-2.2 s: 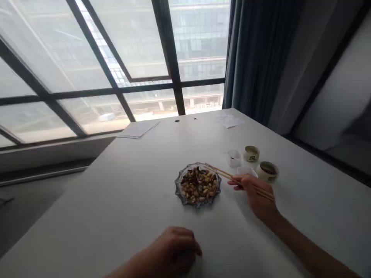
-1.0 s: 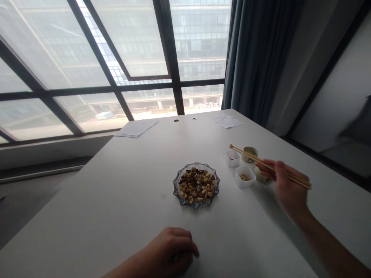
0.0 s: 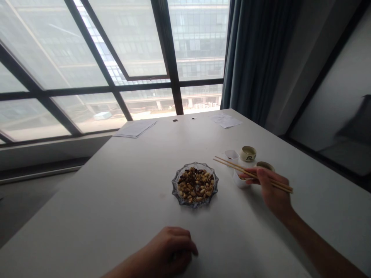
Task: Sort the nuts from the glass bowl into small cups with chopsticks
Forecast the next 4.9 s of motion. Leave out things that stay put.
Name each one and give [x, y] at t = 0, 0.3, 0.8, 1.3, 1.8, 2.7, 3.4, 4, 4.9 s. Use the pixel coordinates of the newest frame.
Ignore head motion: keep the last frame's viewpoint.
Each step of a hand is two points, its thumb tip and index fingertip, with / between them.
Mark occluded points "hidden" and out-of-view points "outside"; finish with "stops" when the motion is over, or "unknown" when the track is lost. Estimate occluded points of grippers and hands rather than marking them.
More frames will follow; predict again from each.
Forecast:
pair of wooden chopsticks: [253, 175] [232, 186] [230, 188] [227, 188] [272, 166] [301, 163] [245, 181] [244, 180] [269, 169]
right hand: [257, 168]/[247, 170] [233, 183]/[226, 185] [229, 184]/[222, 187] [227, 185]/[220, 188] [279, 158]/[268, 163] [309, 151]/[300, 158] [247, 173]/[240, 180] [245, 172]/[238, 177] [273, 162]/[263, 165]

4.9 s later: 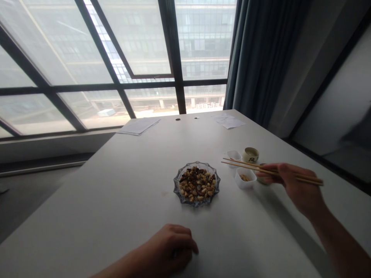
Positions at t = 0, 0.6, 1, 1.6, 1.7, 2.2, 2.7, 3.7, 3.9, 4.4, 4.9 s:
pair of wooden chopsticks: [271, 171] [232, 185] [231, 189] [260, 176] [277, 169] [291, 164] [241, 184] [226, 191] [229, 187] [240, 182] [227, 186]
small tan nut: hidden hidden hidden [224, 152] [240, 146] hidden hidden hidden hidden hidden hidden
right hand: [275, 165]/[265, 167] [230, 185]/[223, 186] [229, 190]/[224, 195] [258, 174]/[252, 173] [276, 163]/[269, 163] [292, 156]/[284, 159] [241, 182]/[234, 183] [225, 188]/[218, 193] [231, 184]/[222, 186] [241, 178]/[234, 181] [226, 188]/[220, 187]

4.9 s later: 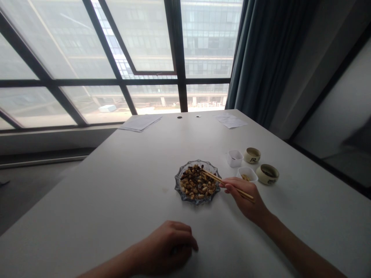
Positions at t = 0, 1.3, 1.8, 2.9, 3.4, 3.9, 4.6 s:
pair of wooden chopsticks: [228, 185] [245, 180] [269, 173] [233, 187] [231, 186] [236, 187] [269, 173]
right hand: [227, 187]/[220, 186] [246, 180]/[239, 178] [271, 169]/[263, 167] [231, 185]/[226, 190] [228, 186]/[224, 191] [235, 187]/[228, 189] [269, 168]/[262, 169]

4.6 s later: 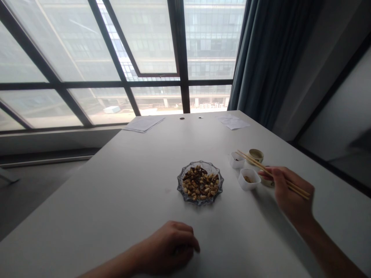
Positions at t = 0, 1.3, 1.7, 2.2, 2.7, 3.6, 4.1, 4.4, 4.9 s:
pair of wooden chopsticks: [272, 175] [241, 187] [271, 175] [251, 183] [237, 190] [307, 170] [239, 186] [235, 186] [234, 186]
small dark nut: hidden [210, 164] [237, 151] hidden hidden hidden hidden hidden hidden
right hand: [272, 170]/[265, 170] [240, 187]/[232, 188] [270, 171]/[263, 172] [253, 181]/[246, 183] [237, 186]/[232, 192] [313, 158]/[305, 165] [239, 184]/[235, 187] [233, 185]/[229, 189] [234, 185]/[229, 186]

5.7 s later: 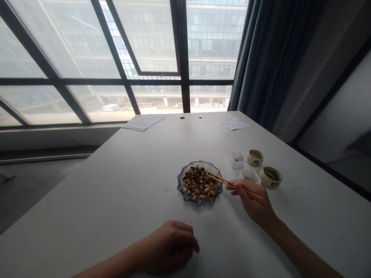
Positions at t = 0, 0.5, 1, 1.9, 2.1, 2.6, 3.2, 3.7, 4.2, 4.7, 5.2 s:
pair of wooden chopsticks: [235, 187] [293, 169] [294, 168] [231, 190] [233, 190] [260, 176] [296, 167] [256, 181] [240, 189] [231, 187] [286, 170]
right hand: [234, 185]/[227, 185] [295, 162]/[285, 163] [298, 161]/[287, 164] [231, 188]/[224, 190] [233, 185]/[226, 188] [266, 169]/[256, 171] [303, 159]/[291, 164] [261, 175]/[251, 176] [236, 186]/[232, 194] [230, 187]/[225, 194] [298, 160]/[287, 166]

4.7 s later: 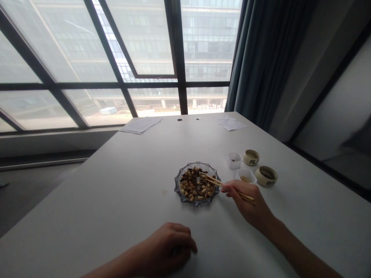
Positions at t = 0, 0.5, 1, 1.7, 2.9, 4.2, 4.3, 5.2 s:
pair of wooden chopsticks: [227, 187] [280, 169] [313, 166] [274, 172] [268, 171] [231, 190] [230, 190] [266, 172]
small tan nut: hidden [230, 158] [251, 154] hidden hidden hidden hidden hidden
right hand: [226, 187]/[222, 194] [291, 159]/[281, 165] [325, 155]/[317, 163] [285, 163]/[274, 169] [270, 165]/[263, 166] [227, 191]/[224, 197] [227, 192]/[223, 196] [265, 170]/[259, 171]

